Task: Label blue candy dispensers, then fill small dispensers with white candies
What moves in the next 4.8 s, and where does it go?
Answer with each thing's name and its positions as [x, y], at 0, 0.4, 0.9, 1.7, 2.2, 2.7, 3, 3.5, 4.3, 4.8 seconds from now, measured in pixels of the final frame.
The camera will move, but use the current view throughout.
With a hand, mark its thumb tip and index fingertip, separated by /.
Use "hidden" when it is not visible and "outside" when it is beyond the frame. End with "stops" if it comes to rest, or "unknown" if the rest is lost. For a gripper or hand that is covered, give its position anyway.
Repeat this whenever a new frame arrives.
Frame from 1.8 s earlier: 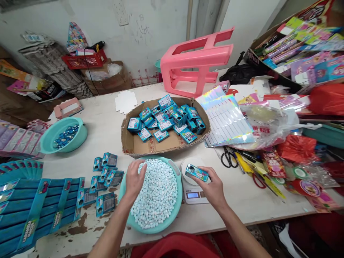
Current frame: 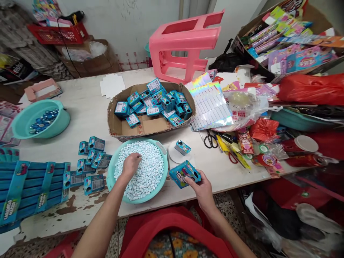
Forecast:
blue candy dispenser: [183, 148] [183, 148] [183, 148] [181, 143] [86, 217] [93, 184] stops
blue candy dispenser: [185, 174] [200, 176] [212, 181] [217, 177] [216, 181] [211, 176] [183, 173] [153, 170] [142, 169] [142, 170]
left hand: [141, 157]/[141, 158] [172, 143]/[174, 143] [181, 143]/[183, 141] [184, 149]/[182, 142] [84, 211]/[77, 209] [128, 181]/[123, 172] [154, 169]/[154, 162] [134, 155]/[135, 159] [126, 151]/[129, 153] [127, 151]/[128, 153]
right hand: [187, 177]/[190, 172] [202, 180]/[204, 175] [214, 184]/[214, 180] [214, 179]/[226, 169] [224, 181]/[211, 175] [212, 176]/[214, 170] [180, 174]/[184, 167] [150, 174]/[153, 166] [137, 175]/[140, 165] [138, 174]/[141, 165]

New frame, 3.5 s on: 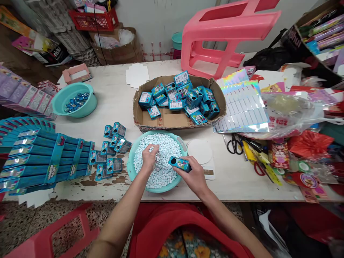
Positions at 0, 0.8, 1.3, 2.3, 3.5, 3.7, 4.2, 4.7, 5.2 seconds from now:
blue candy dispenser: [180, 164] [170, 162] [170, 163] [179, 163] [172, 163] [171, 165] [169, 165] [170, 165] [168, 162]
left hand: [159, 146]/[159, 149] [157, 140]/[158, 143] [158, 140]/[158, 143] [169, 156]/[168, 151] [163, 141]/[163, 146] [162, 141]/[162, 145] [162, 141]/[162, 144] [167, 142]/[166, 146] [161, 140]/[161, 144]
right hand: [176, 167]/[179, 160] [163, 165]/[166, 157] [164, 165]/[167, 156] [176, 166]/[180, 156] [166, 167]/[171, 157] [165, 166]/[170, 157] [164, 167]/[168, 157] [165, 166]/[168, 157] [162, 165]/[166, 156]

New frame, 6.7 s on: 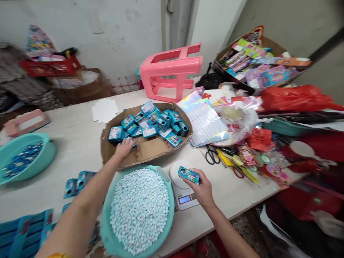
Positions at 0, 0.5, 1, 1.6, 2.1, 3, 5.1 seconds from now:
blue candy dispenser: [189, 176] [50, 208] stops
blue candy dispenser: [132, 145] [126, 155] [126, 157] [174, 202] [205, 215] [229, 219] [156, 213]
left hand: [129, 148]/[135, 141] [129, 150]/[134, 149] [130, 154]/[133, 153] [163, 206]/[162, 195] [145, 196]/[143, 196] [186, 169]/[189, 168] unknown
right hand: [186, 179]/[189, 171] [200, 178]/[203, 171] [203, 193]/[204, 187] [176, 221]/[181, 194] [204, 216]/[205, 208] [227, 220]/[225, 213] [154, 218]/[157, 206]

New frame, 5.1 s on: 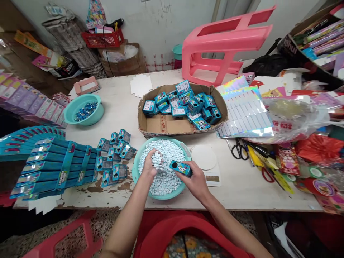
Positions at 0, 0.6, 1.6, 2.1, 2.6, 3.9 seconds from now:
blue candy dispenser: [181, 168] [170, 166] [168, 164] [171, 163] [189, 171] [170, 165]
right hand: [178, 171]/[181, 165] [165, 170]/[167, 162] [164, 165]/[166, 157] [167, 166]/[169, 157] [182, 171]/[187, 161] [170, 167]/[169, 160]

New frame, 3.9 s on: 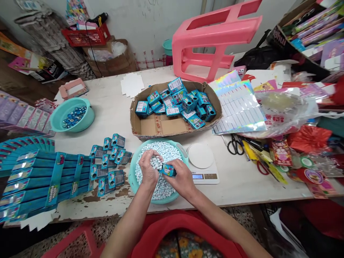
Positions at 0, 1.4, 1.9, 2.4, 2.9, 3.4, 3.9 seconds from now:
blue candy dispenser: [167, 170] [165, 171] [194, 171] [207, 157] stops
blue candy dispenser: [188, 102] [188, 102] [188, 102] [189, 100] [177, 164] [188, 194] [179, 172]
left hand: [153, 151]/[155, 156] [154, 153]/[159, 163] [163, 158]/[162, 155] [187, 106]/[194, 99] [184, 160]/[187, 150] [163, 157]/[158, 155] unknown
right hand: [167, 173]/[165, 166] [166, 175]/[164, 168] [194, 174]/[198, 165] [213, 161]/[224, 152] [206, 166]/[199, 160] [192, 192]/[192, 182] [175, 176]/[178, 168]

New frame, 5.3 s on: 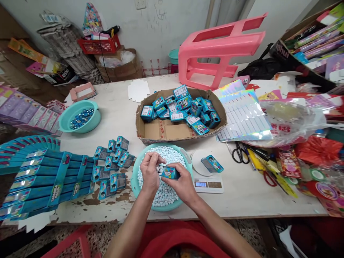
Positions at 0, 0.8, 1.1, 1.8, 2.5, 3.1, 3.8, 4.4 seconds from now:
blue candy dispenser: [170, 173] [185, 174] [184, 177] [174, 178] [170, 172] [173, 168] [183, 168] [221, 191]
left hand: [157, 155]/[160, 159] [172, 164]/[171, 163] [163, 161]/[161, 165] [159, 157]/[158, 157] [159, 153]/[159, 154] [161, 148]/[161, 151] [163, 158]/[162, 157] [199, 158]/[198, 160]
right hand: [163, 178]/[166, 168] [181, 178]/[185, 168] [181, 182]/[183, 171] [168, 182]/[171, 171] [165, 178]/[168, 167] [168, 174]/[171, 164] [178, 174]/[180, 165] [214, 196]/[217, 187]

